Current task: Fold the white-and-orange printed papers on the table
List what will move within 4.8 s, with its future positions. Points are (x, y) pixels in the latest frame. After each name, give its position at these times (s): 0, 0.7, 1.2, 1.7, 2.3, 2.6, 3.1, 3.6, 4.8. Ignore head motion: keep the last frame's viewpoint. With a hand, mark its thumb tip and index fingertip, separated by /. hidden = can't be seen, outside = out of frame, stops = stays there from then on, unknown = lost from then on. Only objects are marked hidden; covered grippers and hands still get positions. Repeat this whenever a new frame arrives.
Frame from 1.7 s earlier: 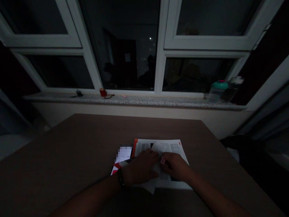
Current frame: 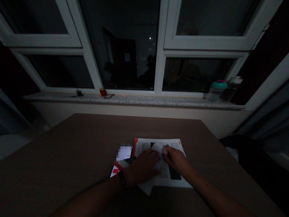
white-and-orange printed sheet: (149, 176) (148, 178) (145, 181) (144, 181) (142, 185) (142, 185) (142, 184) (145, 179) (147, 176)

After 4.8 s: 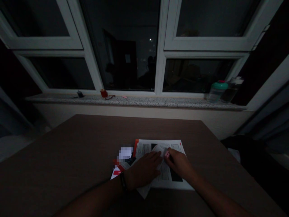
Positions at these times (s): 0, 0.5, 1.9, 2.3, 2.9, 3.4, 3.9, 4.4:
white-and-orange printed sheet: (148, 177) (150, 176) (154, 174) (154, 174) (154, 175) (154, 174) (154, 171) (152, 167)
left hand: (160, 173)/(164, 159) (160, 172)/(165, 160) (162, 174)/(163, 159) (159, 175)/(164, 159) (157, 176)/(163, 161) (159, 185)/(164, 161) (156, 175)/(162, 160) (156, 169)/(161, 158)

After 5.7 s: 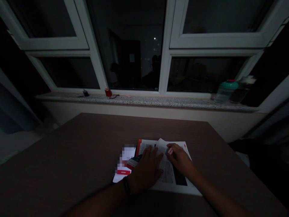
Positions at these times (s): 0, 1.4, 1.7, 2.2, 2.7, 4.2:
small pink eraser: (171, 151) (170, 154) (168, 160) (168, 158) (169, 155) (167, 165)
right hand: (169, 153)/(166, 149) (170, 156)/(169, 156) (167, 162)/(168, 164) (168, 160)/(169, 161) (170, 157)/(169, 158) (167, 169)/(168, 170)

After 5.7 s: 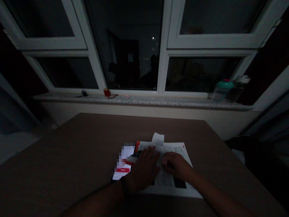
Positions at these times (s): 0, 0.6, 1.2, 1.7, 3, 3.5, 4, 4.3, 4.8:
white-and-orange printed sheet: (154, 160) (153, 160) (154, 161) (155, 164) (151, 166) (155, 170) (157, 172) (160, 172) (163, 170)
small pink eraser: (165, 161) (165, 164) (166, 164) (168, 155) (171, 153) (175, 148) (168, 155) (169, 155) (171, 151)
left hand: (158, 167)/(160, 155) (158, 168)/(161, 155) (158, 168)/(161, 155) (157, 166)/(160, 151) (159, 165)/(159, 148) (159, 171)/(161, 157) (159, 177)/(162, 158) (158, 178)/(162, 163) (158, 175)/(164, 163)
right hand: (165, 164)/(165, 166) (165, 169)/(167, 170) (166, 168)/(167, 169) (167, 158)/(167, 158) (168, 155)/(168, 157) (173, 150)/(174, 152) (169, 158)/(164, 153) (169, 157)/(164, 153) (171, 154)/(167, 150)

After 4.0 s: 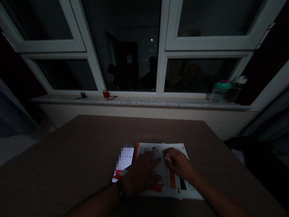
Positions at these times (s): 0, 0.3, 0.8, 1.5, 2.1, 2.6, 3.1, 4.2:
white-and-orange printed sheet: (157, 174) (160, 173) (162, 171) (152, 174) (152, 180) (149, 179) (148, 174) (153, 182)
small pink eraser: (168, 157) (169, 156) (171, 152) (169, 158) (172, 152) (175, 153) hidden hidden
left hand: (158, 179)/(161, 159) (158, 180)/(161, 164) (158, 176)/(164, 164) (152, 165)/(155, 156) (154, 170)/(159, 158) (153, 165)/(155, 154) (148, 164)/(155, 154) (154, 165)/(157, 154)
right hand: (168, 159)/(163, 155) (169, 158)/(164, 155) (170, 155)/(166, 151) (168, 161)/(164, 159) (171, 154)/(171, 156) (174, 154)/(174, 154) (174, 154)/(173, 150) (170, 152)/(169, 152)

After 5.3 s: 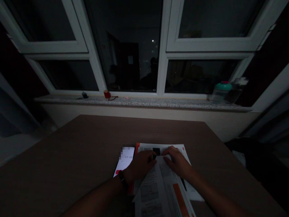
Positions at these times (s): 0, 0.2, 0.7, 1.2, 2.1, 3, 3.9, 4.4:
white-and-orange printed sheet: (158, 192) (158, 192) (159, 193) (159, 195) (159, 196) (158, 194) (157, 192) (156, 185)
left hand: (156, 161)/(157, 157) (156, 161)/(157, 161) (157, 160)/(157, 161) (156, 160)/(157, 162) (157, 162)/(157, 164) (156, 160)/(157, 162) (162, 180)/(163, 167) (155, 171)/(162, 157)
right hand: (166, 157)/(164, 157) (166, 160)/(162, 158) (165, 161)/(162, 161) (163, 161)/(161, 162) (164, 163)/(161, 164) (162, 162)/(161, 162) (168, 156)/(164, 152) (173, 156)/(170, 151)

